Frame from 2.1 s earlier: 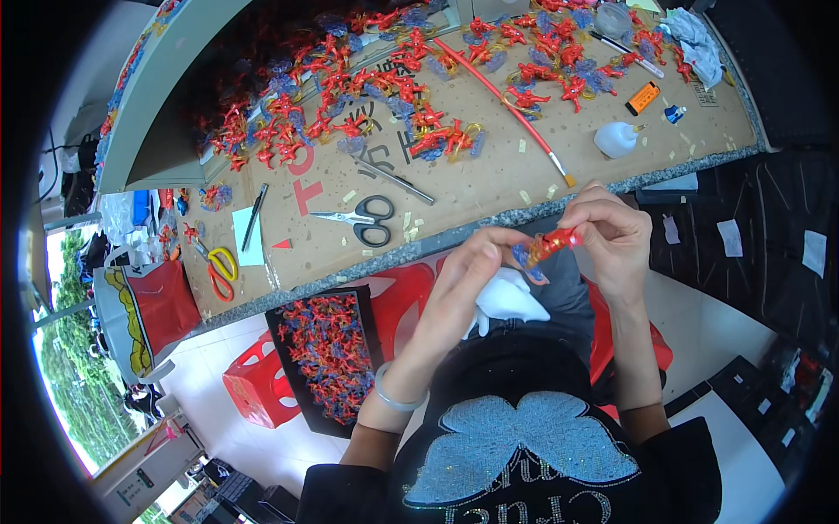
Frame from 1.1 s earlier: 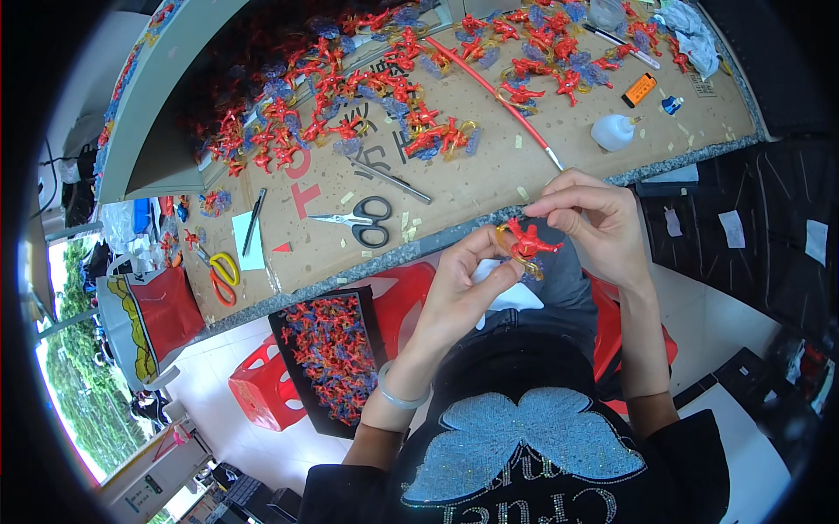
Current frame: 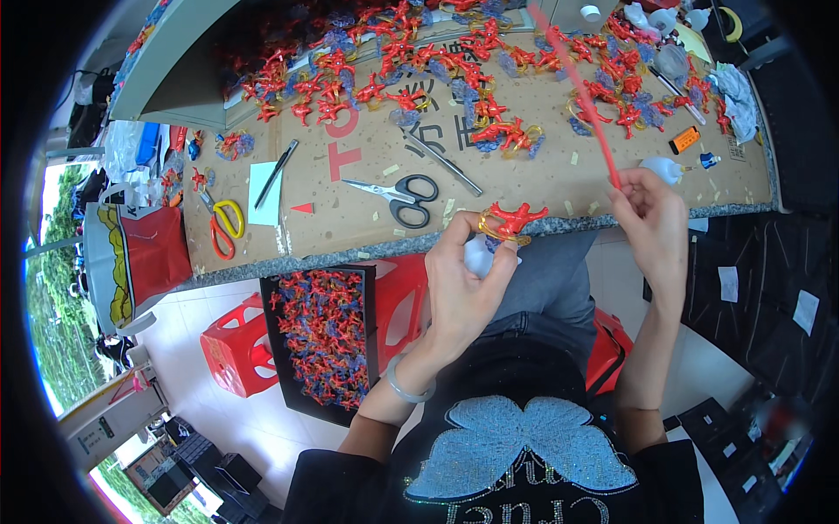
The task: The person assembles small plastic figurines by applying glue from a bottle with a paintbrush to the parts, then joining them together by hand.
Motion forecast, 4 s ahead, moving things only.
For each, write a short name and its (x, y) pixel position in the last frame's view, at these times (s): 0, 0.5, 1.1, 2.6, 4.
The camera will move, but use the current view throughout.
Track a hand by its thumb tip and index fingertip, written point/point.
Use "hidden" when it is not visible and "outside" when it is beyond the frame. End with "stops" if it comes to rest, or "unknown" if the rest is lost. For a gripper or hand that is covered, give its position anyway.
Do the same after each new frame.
red figurine with blue base: (506, 225) (504, 226) (512, 226) (525, 232) (513, 223)
red paintbrush: (586, 102) (649, 314) (654, 330) (671, 310) (586, 130)
white tissue: (480, 258) (479, 261) (485, 264) (491, 266) (503, 291)
right hand: (616, 194)/(618, 187) (565, 271)/(575, 265) (560, 281)/(574, 270) (575, 277)/(589, 268) (599, 218)/(603, 197)

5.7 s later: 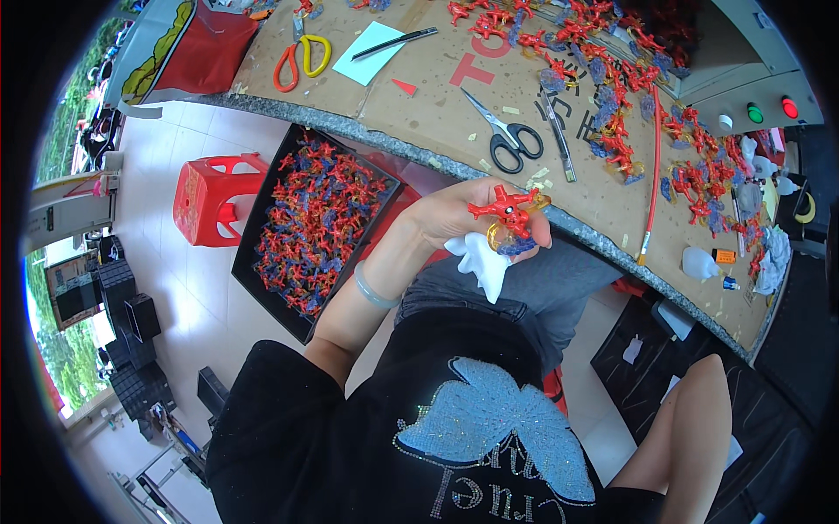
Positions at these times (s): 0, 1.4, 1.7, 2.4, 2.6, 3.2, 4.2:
red figurine with blue base: (509, 219) (381, 76) stops
red figurine with blue base: hidden hidden hidden hidden hidden (538, 231) (521, 294)
white tissue: (481, 262) (355, 106) (350, 143) (414, 184) (432, 196) (503, 247) (498, 302)
left hand: (506, 232)/(539, 245) (348, 77)/(348, 72) (337, 106)/(336, 111) (381, 246)/(380, 241) (381, 253)/(394, 238) (501, 218)/(521, 220) (519, 300)/(523, 265)

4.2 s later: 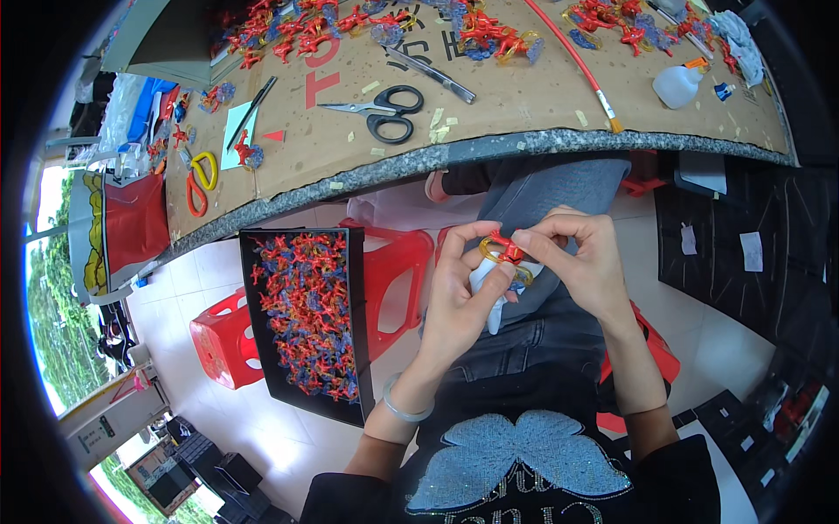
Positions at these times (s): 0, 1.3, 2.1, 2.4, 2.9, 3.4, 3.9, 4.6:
red figurine with blue base: (507, 258) (497, 259) (491, 256) (491, 256) (506, 266) (509, 269) (500, 282) (499, 259)
white glue bottle: (676, 85) (676, 85) (676, 85) (676, 85) (676, 85) (676, 85) (676, 85) (636, 213)
white tissue: (489, 284) (484, 285) (490, 305) (491, 305) (503, 303) (506, 309) (501, 314) (493, 295)
left hand: (510, 267)/(491, 226) (481, 261)/(496, 262) (476, 247)/(503, 253) (478, 250)/(499, 255) (515, 281)/(510, 273) (515, 285)/(499, 256) (510, 293)/(500, 255) (509, 280)/(496, 236)
right hand: (520, 241)/(523, 240) (513, 254)/(505, 236) (520, 253)/(507, 233) (516, 249)/(504, 237) (500, 242)/(498, 252) (503, 240)/(500, 258) (583, 193)/(571, 197) (646, 225)/(638, 169)

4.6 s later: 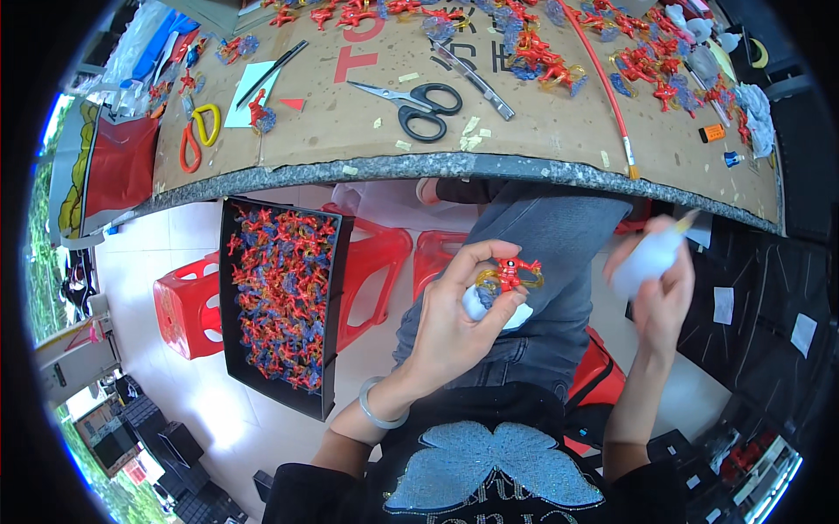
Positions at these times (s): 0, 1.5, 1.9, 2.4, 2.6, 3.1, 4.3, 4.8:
red figurine with blue base: (507, 276) (513, 283) (503, 279) (500, 273) (516, 282) (524, 298) (534, 306) (528, 299)
white glue bottle: (648, 259) (603, 323) (636, 318) (690, 136) stops
white tissue: (496, 310) (487, 318) (502, 316) (495, 313) (495, 315) (508, 332) (519, 345) (512, 341)
left hand: (513, 298)/(508, 254) (517, 301)/(517, 260) (500, 297)/(508, 259) (491, 294)/(472, 235) (501, 296)/(480, 241) (515, 306)/(503, 251) (523, 317)/(520, 263) (514, 310)/(511, 259)
right hand: (655, 272)/(651, 218) (574, 332)/(601, 297) (617, 328)/(637, 281) (686, 138)/(699, 128) (638, 214)/(644, 202) (541, 293)/(537, 286) (546, 299)/(544, 297) (542, 291)/(541, 293)

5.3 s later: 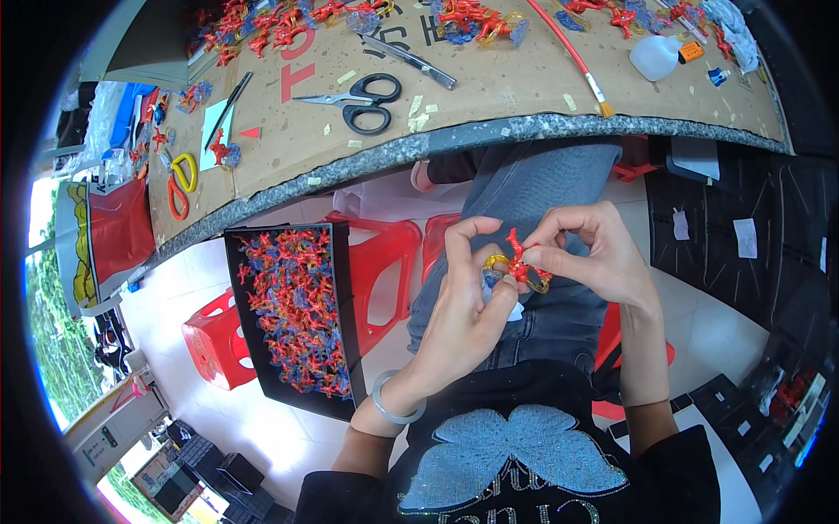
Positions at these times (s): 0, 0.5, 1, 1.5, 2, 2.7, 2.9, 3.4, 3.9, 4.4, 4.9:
red figurine with blue base: (516, 267) (518, 266) (517, 265) (516, 263) (526, 263) (525, 262) (510, 248) (518, 248) (506, 236) (517, 254) (517, 253)
white tissue: (510, 309) (509, 305) (509, 304) (509, 305) (494, 307) (496, 306) (488, 281) (487, 280) (476, 273) (504, 296) (499, 293)
left hand: (508, 281)/(491, 228) (511, 279)/(493, 227) (508, 279)/(493, 227) (509, 279)/(495, 228) (482, 244)/(503, 226) (522, 282)/(533, 268) (510, 267)/(513, 255) (512, 270)/(513, 262) (503, 256)/(496, 243) (519, 272)/(496, 215) (510, 269)/(513, 231)
right hand: (533, 261)/(530, 254) (537, 258)/(538, 247) (537, 257)/(539, 246) (535, 255)/(538, 244) (541, 256)/(535, 243) (540, 260)/(528, 239) (535, 242)/(529, 230) (534, 236)/(530, 234) (533, 238)/(525, 223) (531, 240)/(525, 237) (541, 219)/(527, 226)

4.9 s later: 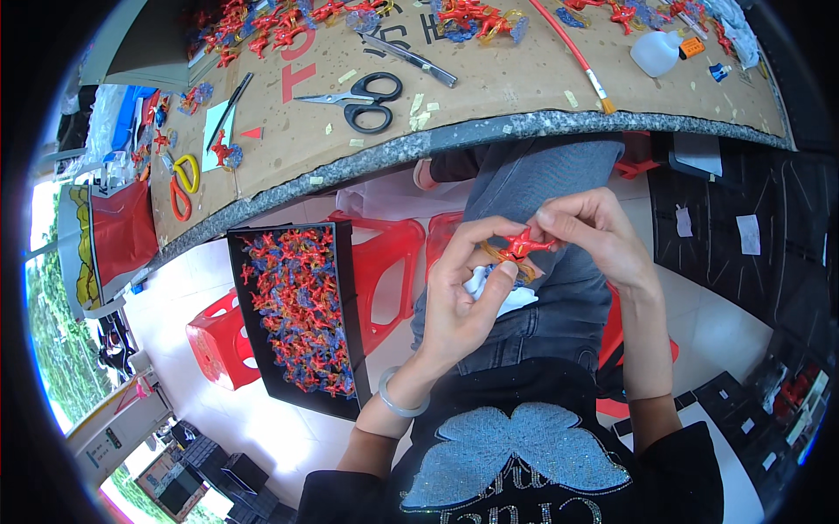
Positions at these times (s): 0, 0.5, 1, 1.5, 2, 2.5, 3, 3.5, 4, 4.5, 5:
red figurine with blue base: (519, 250) (501, 247) (487, 241) (478, 237) (473, 244) (476, 245) (474, 236) (475, 233) (472, 236) (473, 235) (499, 248)
white glue bottle: (655, 52) (655, 52) (657, 83) (594, 239) (580, 244) (584, 247) (615, 255) (590, 253) (585, 260) (666, 138) (642, 42)
white tissue: (502, 291) (493, 290) (475, 281) (455, 280) (443, 284) (443, 282) (473, 283) (476, 288) (473, 282) (468, 282) (479, 285)
left hand: (512, 266)/(515, 228) (496, 259)/(497, 224) (483, 254)/(481, 217) (478, 252)/(474, 215) (473, 259)/(470, 220) (478, 259)/(478, 221) (470, 253)/(462, 215) (465, 249)/(459, 210) (469, 250)/(459, 210) (472, 256)/(431, 202) (494, 269)/(459, 221)
right hand: (543, 217)/(530, 224) (653, 66)/(696, 57) (647, 84)/(646, 50) (595, 252)/(583, 228) (569, 261)/(571, 227) (568, 266)/(577, 229) (594, 274)/(603, 225) (572, 272)/(583, 230) (563, 280)/(580, 232) (669, 149)/(665, 110) (659, 85)/(669, 68)

